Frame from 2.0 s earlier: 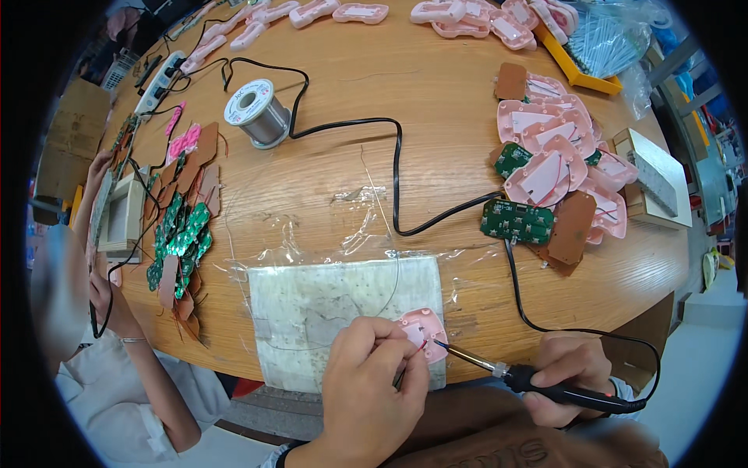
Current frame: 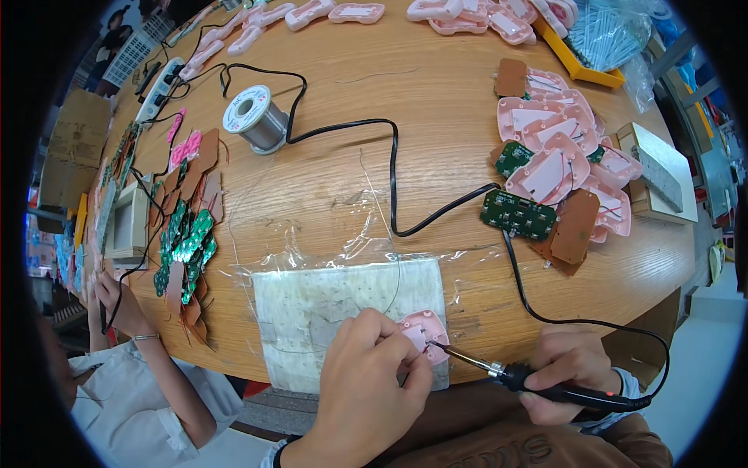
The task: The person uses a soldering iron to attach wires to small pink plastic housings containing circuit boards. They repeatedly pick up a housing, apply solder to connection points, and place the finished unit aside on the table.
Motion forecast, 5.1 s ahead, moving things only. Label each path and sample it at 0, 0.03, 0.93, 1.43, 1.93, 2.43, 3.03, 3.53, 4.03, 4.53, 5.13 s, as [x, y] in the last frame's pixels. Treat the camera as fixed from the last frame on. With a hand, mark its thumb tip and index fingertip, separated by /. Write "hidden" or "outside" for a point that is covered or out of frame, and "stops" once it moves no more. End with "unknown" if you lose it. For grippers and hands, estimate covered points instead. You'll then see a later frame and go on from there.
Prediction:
black soldering iron: [532, 381] [532, 381] [531, 382] [539, 377] [545, 373] [487, 340] [470, 339] [528, 343] [535, 375] [550, 371] [550, 371]
pink plastic housing: [422, 338] [422, 338] [422, 339] [422, 338] [421, 339] [418, 336] [401, 341] [420, 338] [428, 334] stops
left hand: [420, 362]/[411, 364] [420, 362]/[411, 364] [423, 362]/[416, 363] [423, 363]/[416, 363] [423, 363]/[416, 364] [424, 365]/[413, 359] [415, 375]/[411, 370] [420, 348]/[413, 347] [420, 343]/[414, 349] [424, 344]/[416, 351] [429, 344]/[418, 352]
right hand: [518, 396]/[532, 383] [517, 396]/[531, 384] [518, 395]/[530, 384] [524, 391]/[539, 380] [528, 391]/[543, 376] [460, 370]/[448, 352] [460, 368]/[440, 352] [488, 388]/[515, 329] [518, 393]/[536, 376] [531, 390]/[547, 375] [531, 387]/[548, 374]

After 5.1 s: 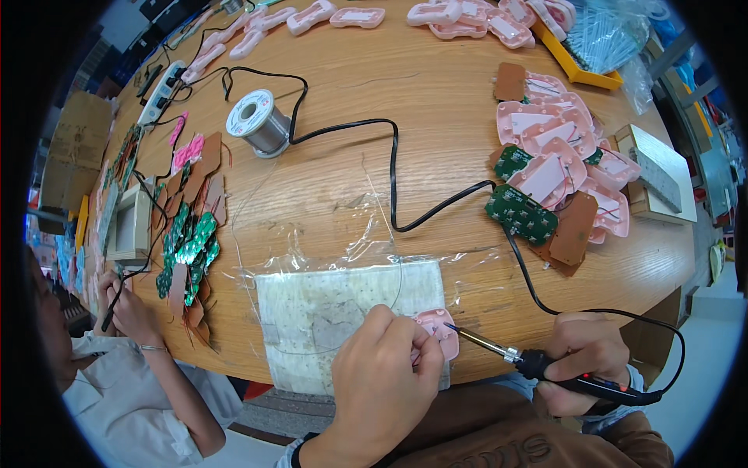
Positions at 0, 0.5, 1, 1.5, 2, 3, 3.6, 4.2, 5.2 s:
black soldering iron: [549, 370] [550, 369] [557, 353] [541, 342] [536, 345] [538, 331] [546, 325] [580, 270] [556, 389]
pink plastic housing: [431, 333] [430, 334] [428, 330] [376, 326] [596, 132] stops
pink plastic housing: [432, 13] [432, 13] [432, 13] [432, 13] [432, 13] [416, 80] [415, 361] stops
green and brown circuit board: hidden hidden hidden [410, 376] [597, 187] stops
thin solder wire: [397, 294] [397, 294] [397, 294] hidden hidden hidden [384, 278] [421, 347] [435, 374]
left hand: [430, 345]/[419, 352] [428, 345]/[418, 352] [430, 340]/[417, 344] [398, 363]/[353, 303] [576, 115]/[527, 72] [386, 47]/[400, 59] [396, 297]/[378, 282] [388, 377]/[381, 373] [418, 390]/[415, 382]
right hand: [531, 387]/[547, 373] [534, 390]/[555, 367] [539, 367]/[564, 349] [520, 344]/[538, 333] [521, 348]/[540, 340] [517, 335]/[538, 321] [528, 325]/[548, 314] [530, 315]/[551, 270] [539, 423]/[574, 379]

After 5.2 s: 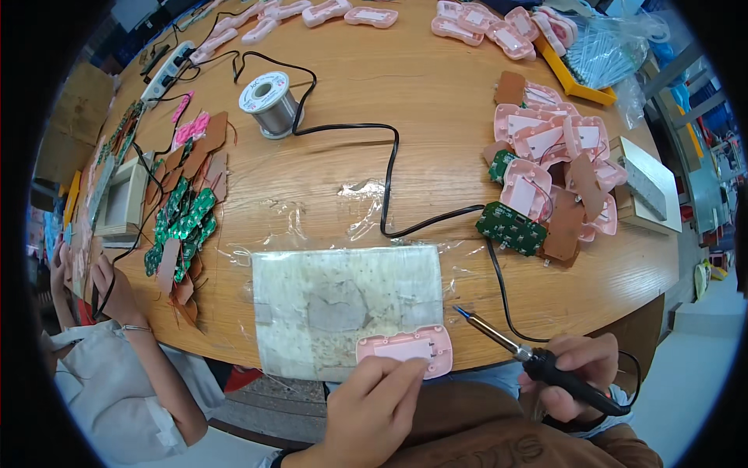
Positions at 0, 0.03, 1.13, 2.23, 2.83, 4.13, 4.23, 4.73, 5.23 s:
black soldering iron: [552, 372] [550, 370] [533, 364] [541, 369] [527, 382] [574, 318] [578, 324] [553, 316] [592, 265]
pink plastic housing: [404, 351] [404, 351] [411, 326] [413, 332] [411, 330] [401, 337] stops
green and brown circuit board: hidden hidden hidden hidden hidden [200, 133] [265, 213] [429, 391] [430, 359]
thin solder wire: [429, 362] [426, 354] [418, 323] [422, 343] [424, 340] hidden hidden hidden hidden
left hand: [412, 377]/[410, 367] [409, 371]/[410, 360] [408, 345]/[402, 342] [411, 357]/[406, 355] [414, 357]/[407, 356] [189, 155]/[186, 170] [244, 232]/[232, 241] [425, 404]/[417, 383] [500, 348]/[490, 304]
right hand: [536, 407]/[570, 360] [533, 401]/[566, 356] [512, 381]/[530, 365] [519, 388]/[537, 371] [513, 394]/[527, 381] [593, 354]/[578, 296] [584, 376]/[565, 310] [477, 369]/[515, 346] [511, 324]/[567, 255]

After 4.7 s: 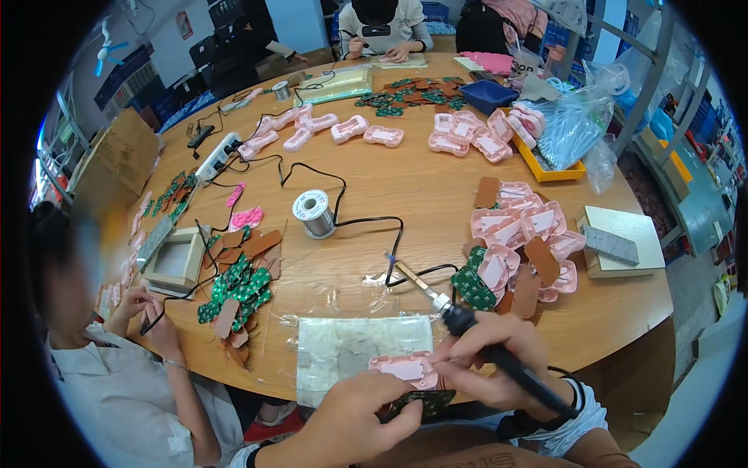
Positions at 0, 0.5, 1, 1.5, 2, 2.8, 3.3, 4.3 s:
black soldering iron: [477, 337] [507, 309] [499, 305] [504, 376] [507, 405] [506, 398] [497, 393] [496, 393]
pink plastic housing: [403, 371] [403, 370] [404, 369] [404, 368] [410, 370] [412, 370] [414, 370] [418, 369]
green and brown circuit board: [418, 404] [411, 368] [387, 373] [369, 376] [355, 378] [354, 378] hidden hidden
left hand: [415, 412]/[410, 398] [454, 362]/[450, 339] [445, 353]/[452, 343] [398, 390]/[395, 385] [416, 387]/[412, 383] [416, 385]/[412, 383] stops
right hand: [437, 371]/[451, 350] [458, 346]/[489, 305] [455, 341]/[484, 302] [483, 405]/[506, 364] [492, 420]/[505, 401] [492, 411]/[504, 394] [483, 405]/[495, 389] [482, 404]/[491, 388]

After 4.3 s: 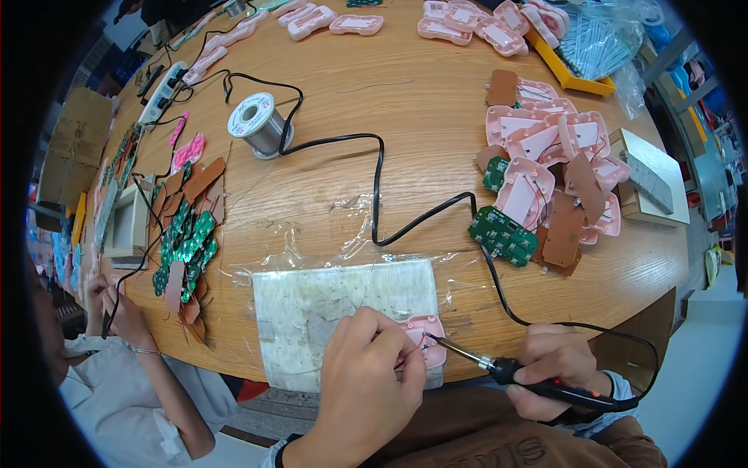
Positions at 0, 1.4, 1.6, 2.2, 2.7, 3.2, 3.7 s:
black soldering iron: [525, 378] [558, 366] [551, 365] [525, 376] [521, 374] [533, 368] [537, 365]
left hand: [410, 355]/[405, 359] [409, 367]/[399, 337] [408, 349]/[400, 348] stops
right hand: [504, 390]/[521, 375] [537, 375]/[561, 361] [530, 376]/[552, 363] [505, 387]/[520, 376] [501, 385]/[518, 375] [513, 379]/[532, 366] [516, 376]/[536, 362]

